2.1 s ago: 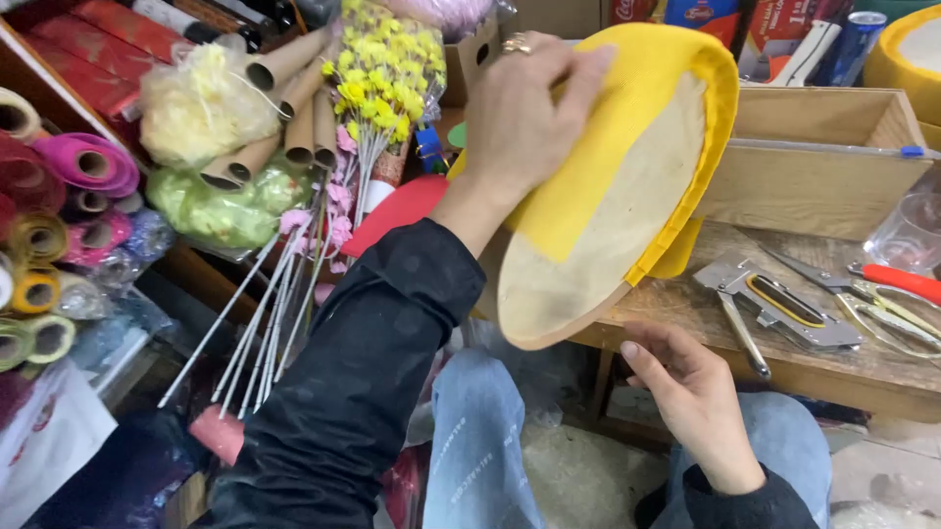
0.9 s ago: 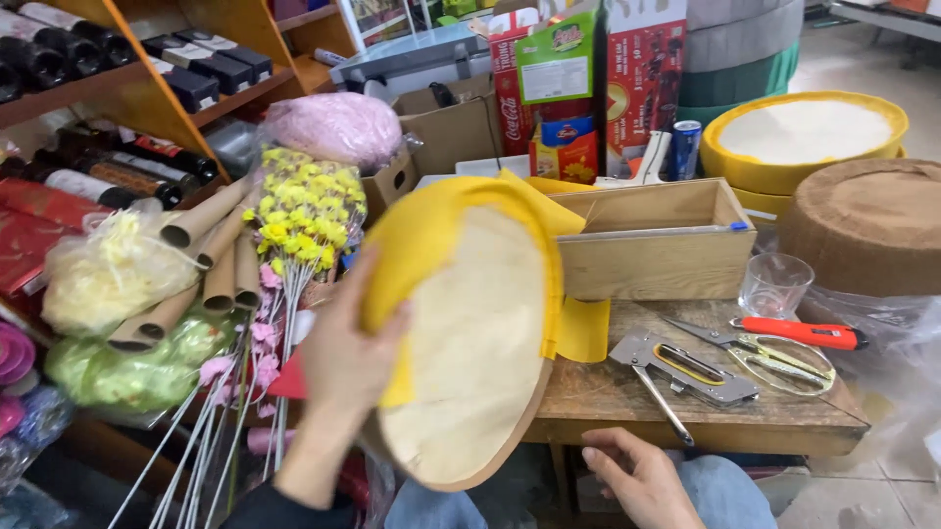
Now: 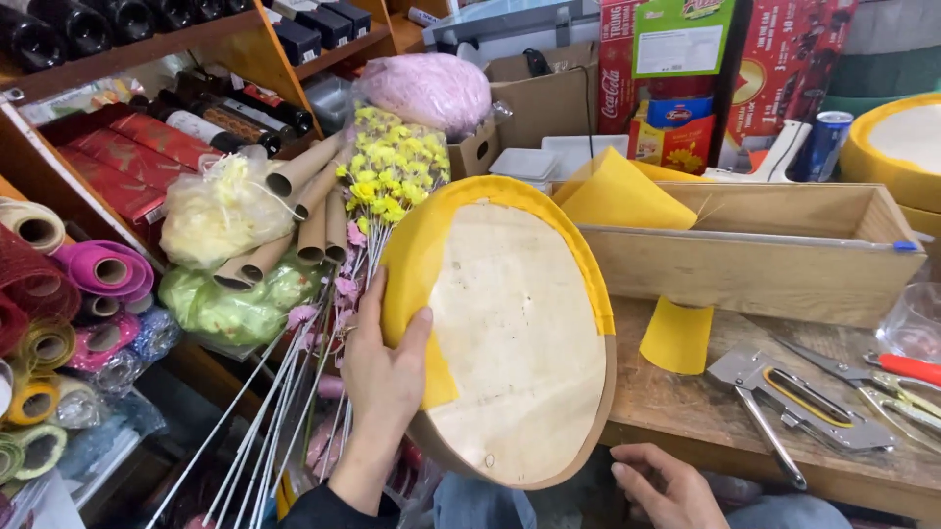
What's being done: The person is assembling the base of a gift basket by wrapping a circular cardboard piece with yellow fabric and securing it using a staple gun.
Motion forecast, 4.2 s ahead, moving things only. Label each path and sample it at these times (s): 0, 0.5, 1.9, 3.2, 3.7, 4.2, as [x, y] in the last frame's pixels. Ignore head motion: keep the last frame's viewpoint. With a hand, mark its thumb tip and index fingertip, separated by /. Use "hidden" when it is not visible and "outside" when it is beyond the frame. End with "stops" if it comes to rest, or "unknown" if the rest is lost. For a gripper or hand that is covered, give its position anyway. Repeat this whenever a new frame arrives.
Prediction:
round base with yellow fabric trim: [503, 332] [522, 330] [620, 349] outside outside [635, 449]
left hand: [422, 313]/[378, 269] [460, 314]/[410, 261] [668, 405]/[551, 284] outside [367, 416]/[432, 405] [482, 455]/[485, 388]
right hand: [615, 465]/[607, 458] [631, 476]/[622, 468] [674, 314]/[692, 240] outside/[929, 502] outside outside/[847, 488]

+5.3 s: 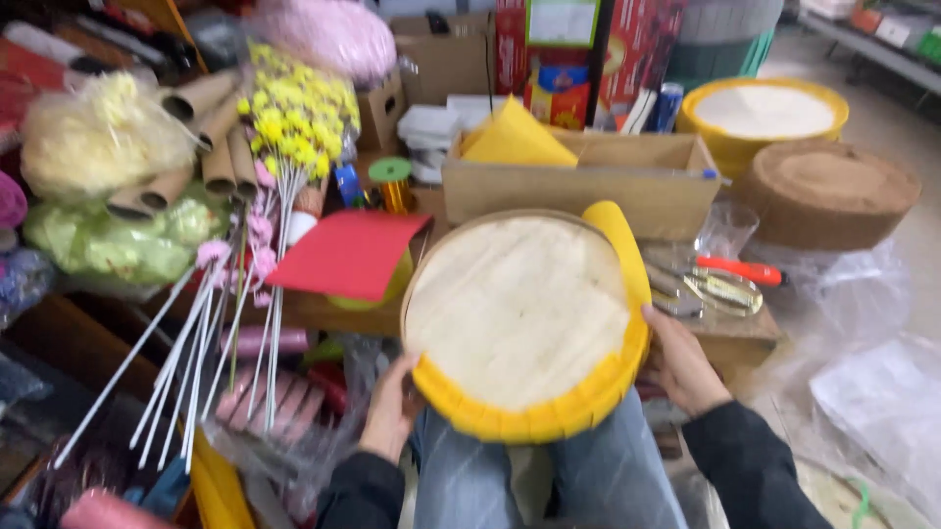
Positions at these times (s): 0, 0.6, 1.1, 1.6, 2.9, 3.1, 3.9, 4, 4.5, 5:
round base with yellow fabric trim: [526, 323] [573, 315] [578, 358] [532, 359] [511, 346] [511, 352] [520, 347] [517, 352] [515, 358] [510, 337]
metal staple gun: [669, 287] [669, 287] [669, 287] [669, 287] [669, 287] [669, 287] [669, 287] [669, 287] [636, 287] [612, 259]
left hand: [417, 355]/[416, 352] [439, 407]/[429, 363] [436, 336]/[424, 331] [404, 377]/[391, 356] [403, 249]/[431, 280] [439, 263]/[435, 283] [433, 275]/[437, 290] [426, 278]/[432, 291] [419, 283]/[424, 295] [420, 270]/[431, 275]
right hand: [641, 302]/[632, 312] [690, 269]/[701, 196] [615, 242]/[607, 170] [514, 264]/[509, 251] [476, 232]/[477, 252] [480, 264]/[472, 257] [521, 218]/[509, 242] [547, 222]/[534, 239] [648, 319]/[668, 280] [624, 270]/[628, 250]

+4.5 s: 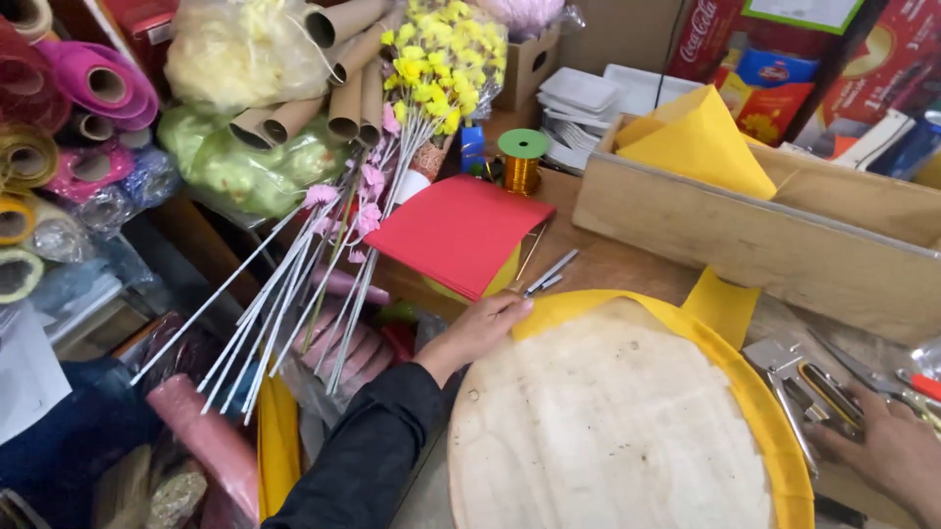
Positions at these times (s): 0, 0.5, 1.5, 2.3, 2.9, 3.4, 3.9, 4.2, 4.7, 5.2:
round base with yellow fabric trim: [620, 433] [633, 425] [647, 453] [644, 459] [631, 451] [635, 446] [634, 455] [650, 466] [657, 476] [652, 467]
metal staple gun: [809, 389] [853, 400] [853, 400] [853, 400] [816, 394] [800, 391] [732, 425] [623, 420] [620, 423] [701, 473]
left hand: [529, 302]/[528, 312] [543, 301]/[549, 302] [575, 253]/[581, 286] [567, 305]/[559, 332] [534, 323]/[548, 323] [526, 326]/[536, 325] [548, 335]/[544, 322] [567, 344]/[554, 319] [580, 351]/[573, 329] [578, 347]/[570, 296]
right hand: [804, 427]/[849, 384] [807, 368]/[820, 340] [588, 327]/[579, 304] [576, 336]/[569, 308] [779, 333]/[772, 270] [780, 437]/[808, 373] [738, 496]/[749, 426] [627, 501]/[635, 445] [605, 471]/[629, 456] [719, 524]/[688, 488]

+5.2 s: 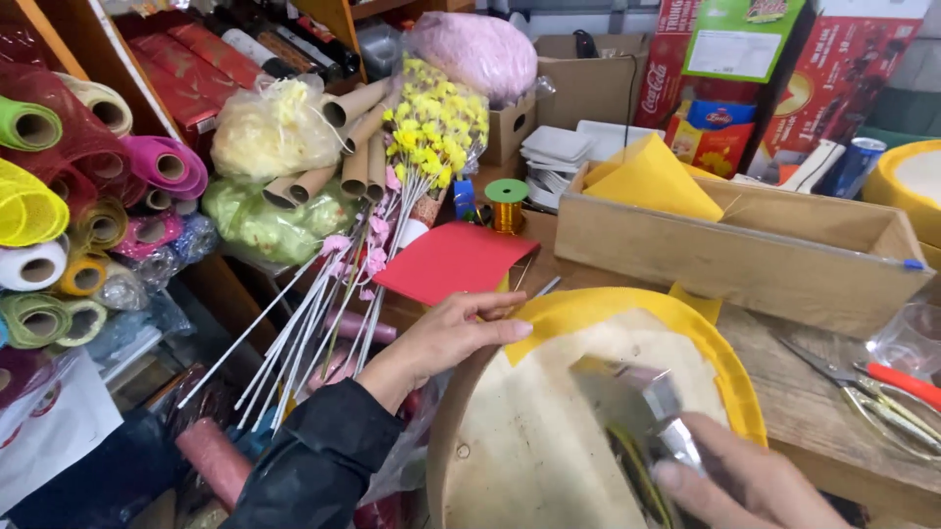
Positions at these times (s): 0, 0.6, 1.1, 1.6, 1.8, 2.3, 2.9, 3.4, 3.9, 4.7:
round base with yellow fabric trim: [595, 419] [611, 425] [601, 427] [602, 419] [607, 419] [617, 418] [639, 420] [660, 420] [664, 425] [657, 420]
metal staple gun: [640, 426] [644, 400] [622, 390] [707, 421] [732, 400] [678, 405] [690, 407] [754, 441] [744, 430] [744, 430]
left hand: [528, 326]/[530, 298] [564, 340]/[559, 306] [552, 342]/[538, 311] [572, 242]/[554, 251] [619, 243]/[560, 295] [636, 277]/[561, 309] [635, 288]/[583, 331] [650, 298]/[579, 327] [678, 354]/[603, 343] [654, 330]/[591, 335]
right hand: [655, 464]/[636, 445] [651, 412]/[640, 394] [590, 402]/[625, 413] [717, 476]/[696, 418] [738, 415]/[707, 392] [668, 380]/[667, 406] [634, 398]/[637, 379] [756, 412]/[711, 442] [699, 396]/[691, 390] [734, 400]/[707, 427]

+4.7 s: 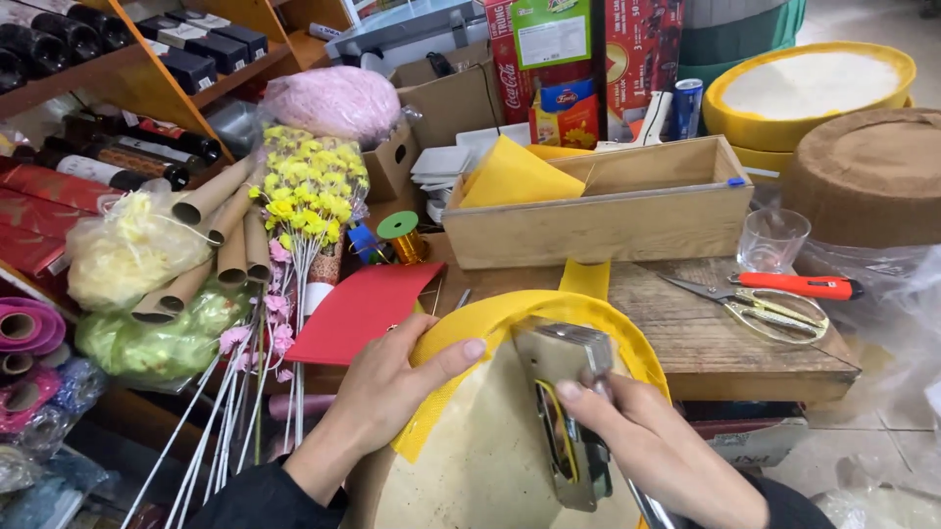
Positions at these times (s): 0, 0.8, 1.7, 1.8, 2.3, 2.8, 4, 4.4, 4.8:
round base with yellow fabric trim: [507, 423] [516, 414] [500, 428] [483, 422] [515, 283] [571, 379] [543, 383] [538, 375] [541, 385]
metal staple gun: [566, 408] [609, 418] [591, 403] [633, 410] [800, 461] outside [669, 510] [660, 501] [665, 495]
left hand: [476, 343]/[438, 362] [461, 353]/[449, 355] [468, 397]/[431, 356] [462, 397]/[432, 350] [558, 300]/[467, 243] [685, 433]/[684, 406] [608, 465]/[608, 472] [595, 468]/[604, 467] [603, 460]/[604, 466]
right hand: [565, 380]/[560, 409] [610, 402]/[580, 391] [588, 371]/[568, 351] [628, 381]/[601, 364] [783, 460]/[771, 448] [876, 519]/[855, 507] outside/[659, 503] outside/[632, 490] outside/[674, 508]

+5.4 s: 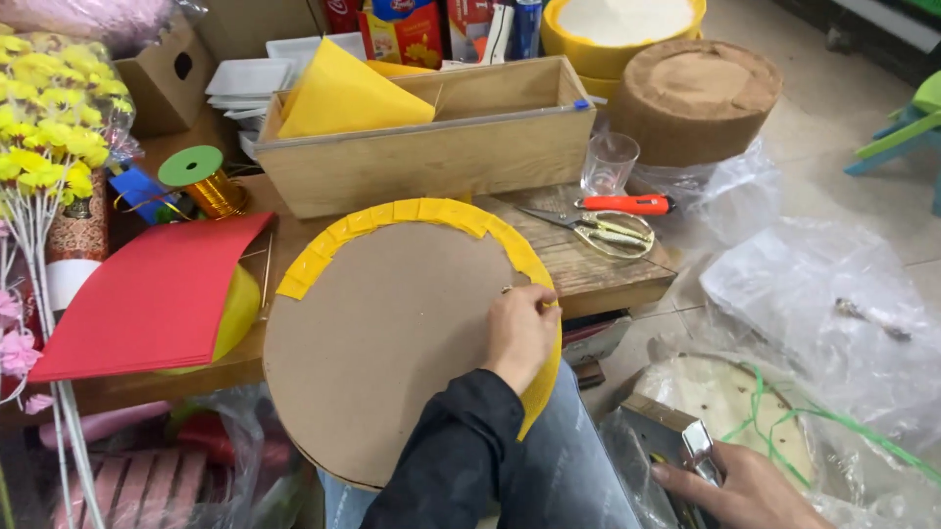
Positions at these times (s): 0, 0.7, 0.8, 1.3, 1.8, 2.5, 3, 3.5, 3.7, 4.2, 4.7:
metal staple gun: [669, 456] [648, 413] [648, 402] [590, 242] [576, 242] stops
left hand: [560, 305]/[559, 294] [573, 339]/[546, 310] [560, 342]/[546, 312] [541, 359]/[534, 358] [531, 352]/[530, 352] [532, 335]/[525, 335] [522, 336]/[520, 338] [517, 344]/[510, 332] [515, 348]/[509, 340] [509, 359]/[506, 348] [516, 361]/[507, 348]
right hand: [655, 469]/[689, 485] [625, 419]/[656, 444] [622, 403]/[647, 421] [545, 269]/[580, 245] [563, 356]/[527, 309] [547, 329]/[531, 281] [546, 336]/[543, 295] [535, 306]/[535, 285] [530, 308]/[531, 275] [532, 326]/[526, 294] [522, 393]/[516, 356]

